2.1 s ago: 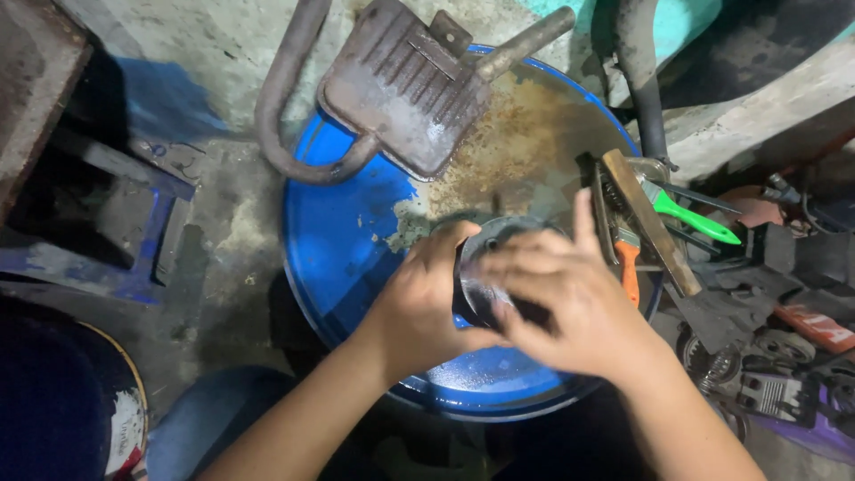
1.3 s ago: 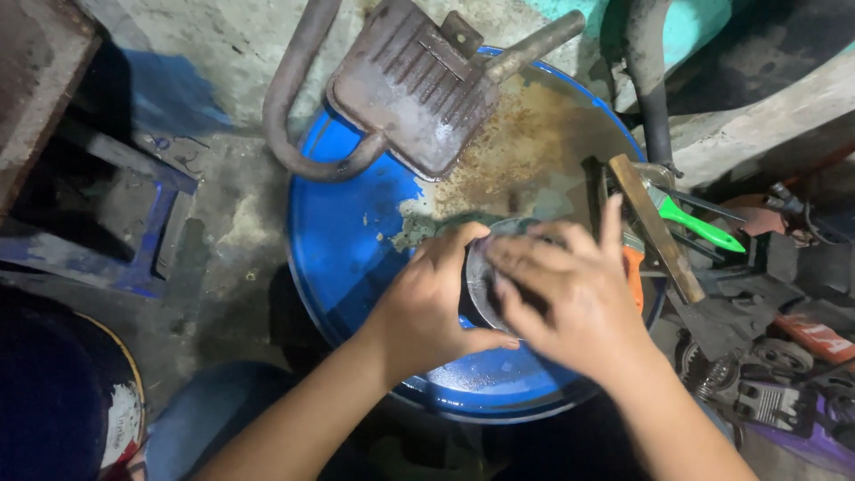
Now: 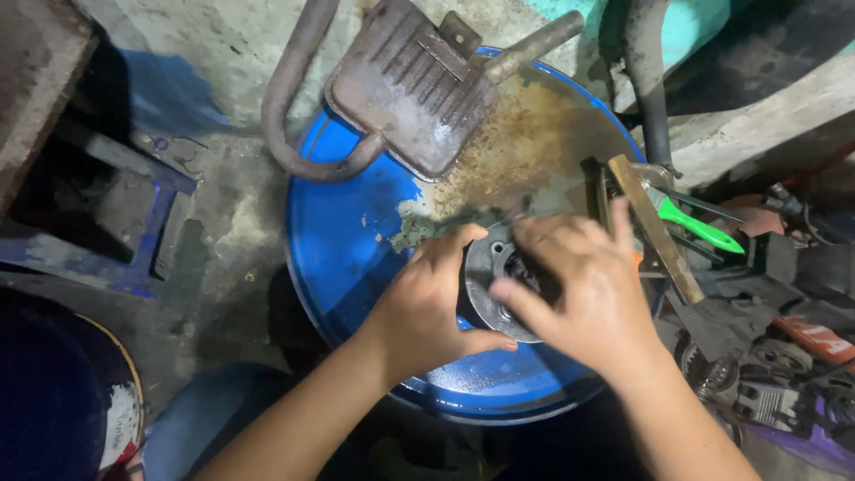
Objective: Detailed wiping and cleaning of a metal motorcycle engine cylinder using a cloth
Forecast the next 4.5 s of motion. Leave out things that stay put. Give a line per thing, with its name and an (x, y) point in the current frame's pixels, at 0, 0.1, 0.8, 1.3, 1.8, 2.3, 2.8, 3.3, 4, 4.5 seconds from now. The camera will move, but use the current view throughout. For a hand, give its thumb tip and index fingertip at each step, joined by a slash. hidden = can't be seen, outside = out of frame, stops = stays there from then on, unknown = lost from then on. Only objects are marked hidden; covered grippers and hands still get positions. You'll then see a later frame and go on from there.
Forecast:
dark purple cleaning cloth: (524, 269) (527, 297) (526, 296) (532, 299) (528, 293) (534, 311) (504, 256) (490, 304) (486, 293) (490, 297)
right hand: (491, 293)/(513, 235) (488, 328)/(487, 260) (474, 320)/(490, 251) (489, 322)/(477, 269) (485, 317)/(484, 249) (494, 312)/(489, 311) (496, 272)/(490, 256) (502, 334)/(492, 323) (485, 316)/(490, 313) (486, 310)/(495, 311)

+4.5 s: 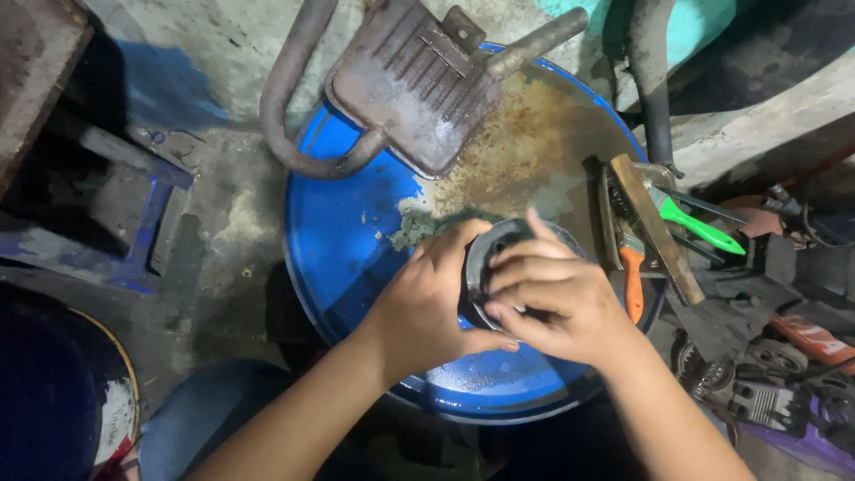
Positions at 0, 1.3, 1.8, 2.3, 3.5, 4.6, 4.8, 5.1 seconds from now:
dark purple cleaning cloth: (492, 297) (512, 288) (524, 285) (525, 293) (554, 292) (543, 270) (521, 271) (507, 264)
right hand: (488, 309)/(497, 310) (503, 397)/(488, 320) (533, 341)/(522, 314) (526, 340)/(513, 321) (569, 344)/(581, 298) (581, 260)/(541, 224) (534, 269)/(500, 234) (511, 260)/(496, 240)

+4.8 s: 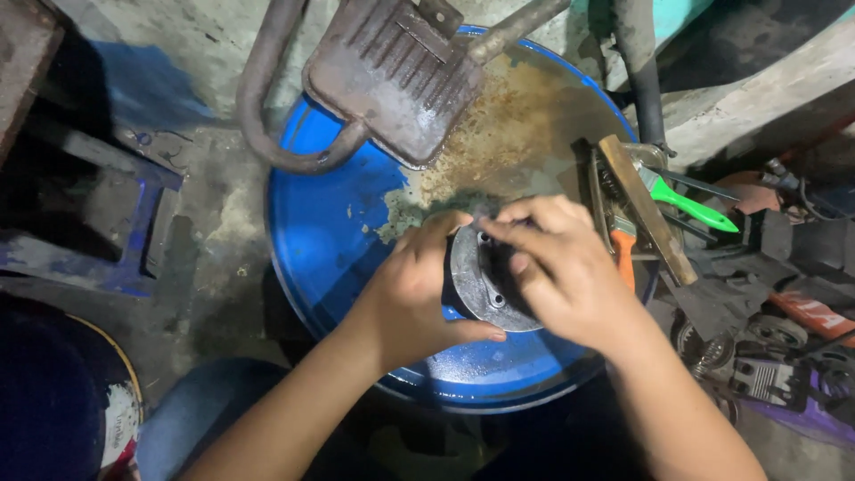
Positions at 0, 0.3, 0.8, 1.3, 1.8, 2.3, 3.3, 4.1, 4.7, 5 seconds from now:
dark purple cleaning cloth: (505, 261) (490, 254) (487, 287) (502, 317) (525, 279) (532, 283) (519, 239) (544, 291) (503, 287) (521, 290)
left hand: (501, 339)/(462, 216) (499, 342)/(463, 220) (498, 339)/(462, 221) (503, 331)/(476, 227) (501, 337)/(464, 217) (510, 337)/(484, 223) (506, 339)/(468, 214) stops
right hand: (518, 258)/(483, 224) (495, 250)/(478, 231) (496, 283)/(462, 267) (493, 309)/(471, 302) (535, 329)/(551, 339) (561, 343)/(540, 330) (508, 237)/(524, 216) (596, 308)/(630, 340) (510, 342)/(525, 353) (539, 343)/(557, 359)

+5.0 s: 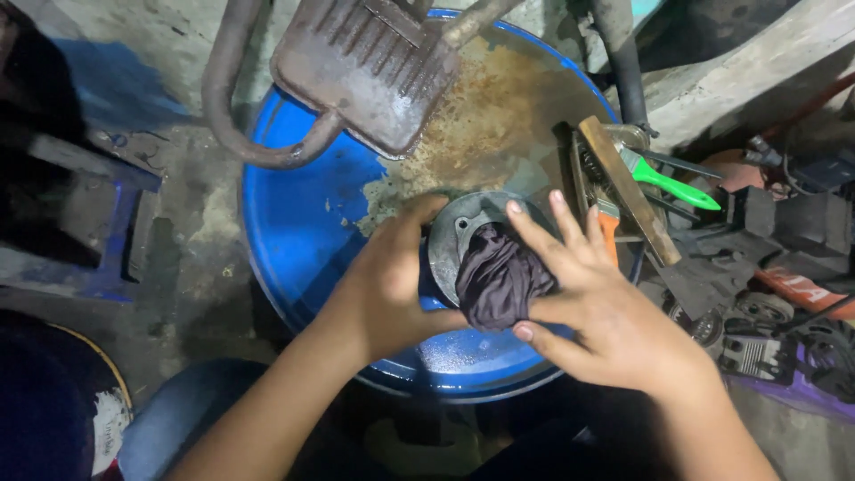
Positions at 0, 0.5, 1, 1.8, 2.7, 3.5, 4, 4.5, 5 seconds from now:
dark purple cleaning cloth: (500, 277) (516, 277) (512, 281) (500, 274) (476, 260) (484, 259) (518, 270) (520, 246) (501, 231)
left hand: (484, 320)/(444, 198) (486, 324)/(454, 199) (481, 324)/(447, 197) (479, 325)/(447, 202) (475, 303)/(448, 202) (479, 311)/(445, 202) (482, 324)/(441, 199) stops
right hand: (518, 329)/(538, 344) (551, 312)/(573, 319) (540, 304)/(573, 299) (525, 326)/(507, 317) (438, 390)/(427, 299) (455, 421)/(441, 294) (532, 392)/(554, 279) (537, 326)/(565, 209) (523, 292)/(515, 177)

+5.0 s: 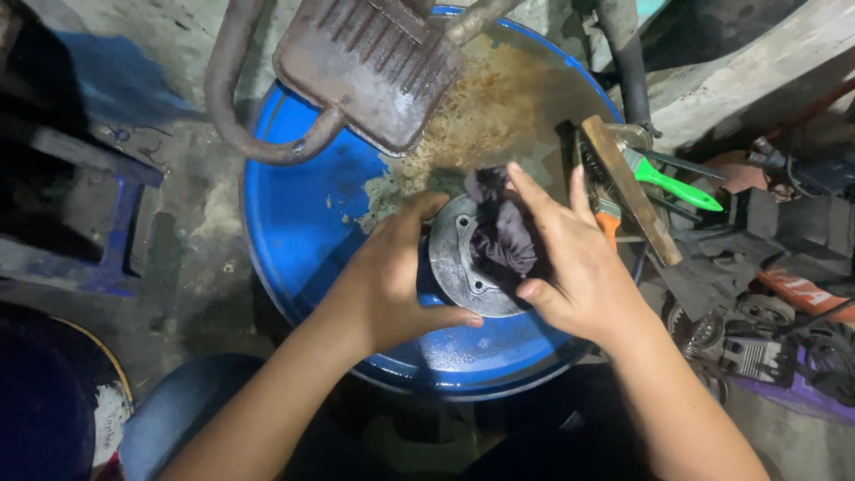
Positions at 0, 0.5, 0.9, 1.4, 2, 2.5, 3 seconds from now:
dark purple cleaning cloth: (504, 230) (476, 221) (477, 214) (471, 229) (471, 218) (475, 205) (453, 242)
right hand: (525, 291)/(518, 176) (467, 269)/(485, 158) (469, 251)/(490, 165) (449, 281)/(446, 221) (475, 236)/(466, 225) (481, 230)/(475, 198) (462, 296)/(441, 256)

